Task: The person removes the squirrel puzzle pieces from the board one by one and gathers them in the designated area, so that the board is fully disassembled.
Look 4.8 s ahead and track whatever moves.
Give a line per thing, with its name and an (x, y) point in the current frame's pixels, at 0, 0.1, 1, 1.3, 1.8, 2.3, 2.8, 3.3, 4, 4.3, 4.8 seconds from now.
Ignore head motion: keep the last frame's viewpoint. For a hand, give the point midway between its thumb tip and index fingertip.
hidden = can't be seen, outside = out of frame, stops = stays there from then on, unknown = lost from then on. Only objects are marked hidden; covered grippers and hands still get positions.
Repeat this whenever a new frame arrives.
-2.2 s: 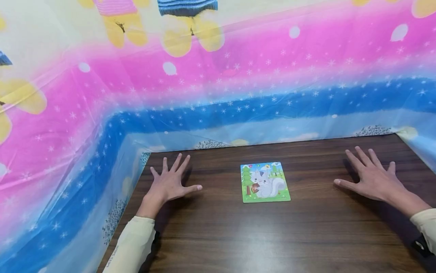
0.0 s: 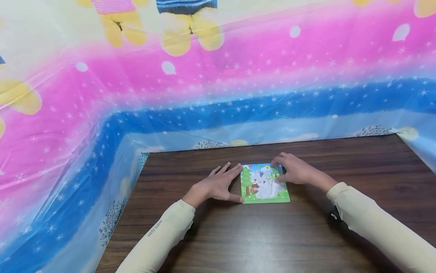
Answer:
green and blue corner puzzle piece with sun and tree: (275, 171) (275, 171) (275, 171) (275, 171) (275, 169) (274, 170) (275, 169) (278, 169) (306, 167) (310, 167) (328, 165)
right hand: (266, 172) (265, 171) (267, 170) (266, 170) (267, 168) (267, 167) (267, 168) (272, 166) (298, 165) (302, 165) (318, 163)

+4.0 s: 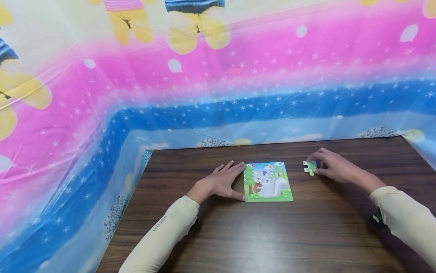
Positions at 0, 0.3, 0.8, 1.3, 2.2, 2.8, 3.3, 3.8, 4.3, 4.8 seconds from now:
green and blue corner puzzle piece with sun and tree: (310, 167) (313, 167) (332, 165) (336, 167) stops
right hand: (302, 165) (305, 165) (322, 163) (324, 162) (260, 168) (257, 169) (258, 168) (260, 167) stops

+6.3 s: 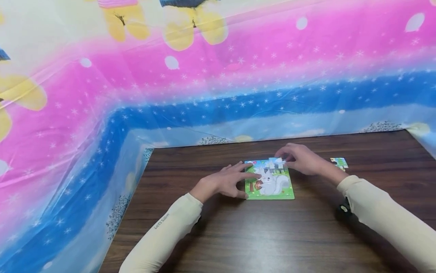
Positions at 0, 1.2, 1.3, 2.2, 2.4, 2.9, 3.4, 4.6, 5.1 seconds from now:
blue and white puzzle piece with sky and squirrel ear: (276, 163) (320, 163) stops
green and blue corner puzzle piece with treetop: (253, 168) (253, 168) (253, 168) (253, 168) (253, 168) (253, 168) (254, 167) (258, 164) (292, 161)
right hand: (274, 160) (314, 160) (312, 159) (254, 166) (248, 169) (248, 169) (248, 168) (255, 162) (285, 160)

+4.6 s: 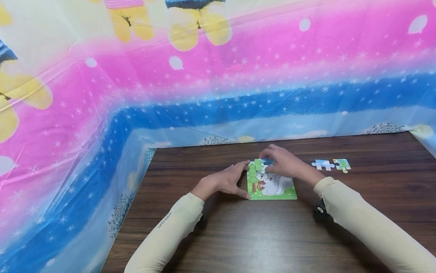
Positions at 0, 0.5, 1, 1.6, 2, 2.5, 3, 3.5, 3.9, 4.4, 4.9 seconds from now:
green and blue corner puzzle piece with treetop: (261, 165) (294, 162) (301, 164) stops
right hand: (257, 163) (287, 160) (294, 162) (275, 174) (274, 177) (273, 177) (274, 176) stops

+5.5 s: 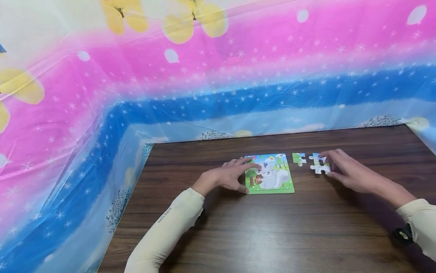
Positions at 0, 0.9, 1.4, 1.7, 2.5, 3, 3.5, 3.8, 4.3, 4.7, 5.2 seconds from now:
white and green puzzle piece with squirrel tail: (322, 168) (344, 175) stops
white puzzle piece with squirrel face: (268, 174) (268, 174) (268, 174) (268, 174) (268, 174) (268, 173) (268, 173) (268, 173) (267, 173) (267, 173) (289, 174)
right hand: (313, 164) (331, 166) (290, 167) (272, 170) (260, 168) (260, 169) (261, 168) (261, 168) (261, 168) (261, 167) (283, 168)

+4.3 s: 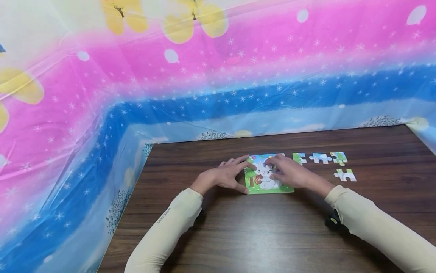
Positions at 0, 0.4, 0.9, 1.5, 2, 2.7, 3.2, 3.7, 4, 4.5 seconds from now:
white puzzle piece with squirrel face: (267, 173) (267, 173) (289, 174) (323, 175) stops
right hand: (261, 168) (261, 167) (282, 168) (313, 169) (307, 167) (263, 173) (251, 173) stops

